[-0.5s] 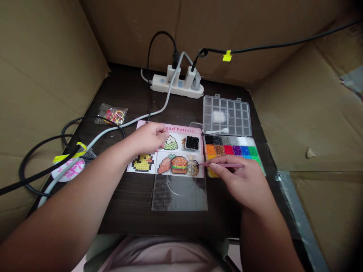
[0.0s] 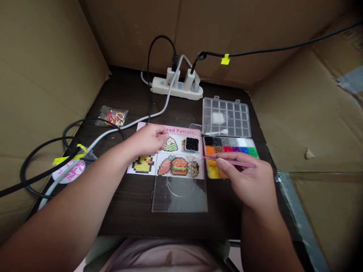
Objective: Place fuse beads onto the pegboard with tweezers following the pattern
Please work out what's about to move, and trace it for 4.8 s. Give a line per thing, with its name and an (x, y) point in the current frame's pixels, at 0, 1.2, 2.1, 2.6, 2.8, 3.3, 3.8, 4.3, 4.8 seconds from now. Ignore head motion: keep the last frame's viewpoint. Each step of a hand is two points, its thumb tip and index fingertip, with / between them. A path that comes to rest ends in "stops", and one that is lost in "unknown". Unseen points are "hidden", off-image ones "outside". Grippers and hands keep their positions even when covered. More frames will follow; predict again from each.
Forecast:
pink tweezers: (228, 160) (221, 165) (221, 166) (223, 162) (235, 159) stops
right hand: (218, 158)/(216, 156) (209, 165)/(207, 165) (209, 165)/(207, 166) (214, 161)/(213, 160) (220, 155)/(221, 152) stops

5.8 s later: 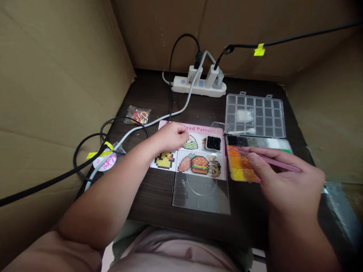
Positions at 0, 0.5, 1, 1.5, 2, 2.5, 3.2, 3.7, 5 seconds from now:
pink tweezers: (267, 159) (266, 159) (266, 158) (265, 157) (241, 152) (237, 150) (237, 151) (245, 153) (242, 161)
right hand: (248, 154)/(250, 149) (248, 154)/(249, 148) (249, 152)/(250, 148) (249, 151)/(249, 147) (233, 149)/(231, 144) (228, 146)/(226, 145) (227, 147)/(224, 145) (233, 148)/(232, 147) (229, 159)/(228, 159)

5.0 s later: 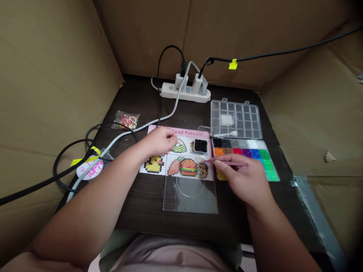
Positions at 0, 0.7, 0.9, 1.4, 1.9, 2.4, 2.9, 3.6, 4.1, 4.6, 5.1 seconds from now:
pink tweezers: (226, 162) (229, 157) (228, 155) (224, 152) (223, 152) (229, 152) (231, 159) (227, 162) (226, 162) stops
right hand: (215, 161)/(213, 161) (220, 155)/(218, 153) (219, 152)/(218, 149) (215, 149)/(213, 147) (214, 148)/(212, 146) (218, 148)/(217, 148) (220, 156)/(219, 155) (216, 159)/(215, 159) (215, 162)/(213, 161) stops

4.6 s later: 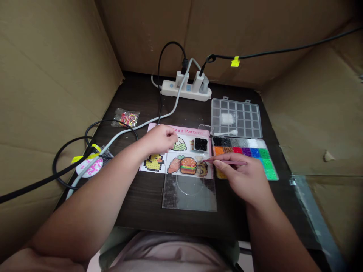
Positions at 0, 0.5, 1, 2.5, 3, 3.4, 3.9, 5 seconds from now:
pink tweezers: (225, 161) (224, 161) (231, 154) (226, 152) (225, 151) (223, 150) (223, 151) (228, 149)
left hand: (177, 139)/(174, 145) (177, 139)/(174, 145) (177, 139)/(174, 145) (177, 139)/(173, 145) (178, 139)/(174, 145) (177, 139)/(174, 145) (177, 139)/(174, 146) (193, 142)/(190, 140)
right hand: (213, 160)/(211, 159) (213, 161)/(211, 160) (221, 151)/(219, 148) (216, 149)/(214, 148) (215, 149)/(213, 147) (214, 148)/(212, 146) (214, 148)/(212, 147) (222, 148)/(219, 146)

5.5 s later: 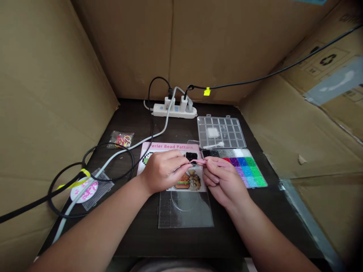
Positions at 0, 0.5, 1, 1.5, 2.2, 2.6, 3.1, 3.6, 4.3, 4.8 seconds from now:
pink tweezers: (208, 162) (208, 162) (210, 162) (219, 170) (217, 172) (215, 174) (213, 175) (212, 175) (216, 170) (222, 166)
left hand: (187, 167)/(190, 166) (187, 166)/(190, 167) (187, 168)/(189, 166) (165, 136)/(165, 144) (171, 144)/(167, 153) stops
right hand: (206, 161)/(204, 160) (206, 161)/(203, 160) (210, 161)/(206, 160) (209, 169)/(210, 168) (207, 172)/(206, 172) (205, 174)/(203, 173) (203, 175)/(201, 175) (203, 175)/(200, 175) (206, 170)/(205, 168) (212, 163)/(211, 160)

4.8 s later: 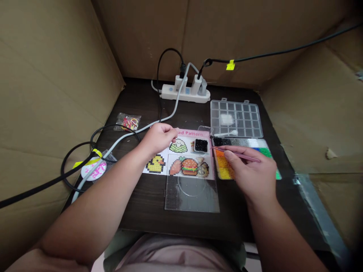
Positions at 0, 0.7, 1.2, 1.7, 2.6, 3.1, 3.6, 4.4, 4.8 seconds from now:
pink tweezers: (236, 154) (224, 152) (224, 152) (230, 154) (225, 161) (223, 162) (225, 161) (223, 161) (232, 154)
right hand: (225, 151)/(223, 148) (215, 149)/(212, 148) (214, 150)/(211, 149) (219, 152)/(217, 151) (214, 162)/(211, 163) (213, 162)/(212, 163) (213, 162)/(212, 162) (213, 161)/(212, 162) (223, 153)/(222, 152)

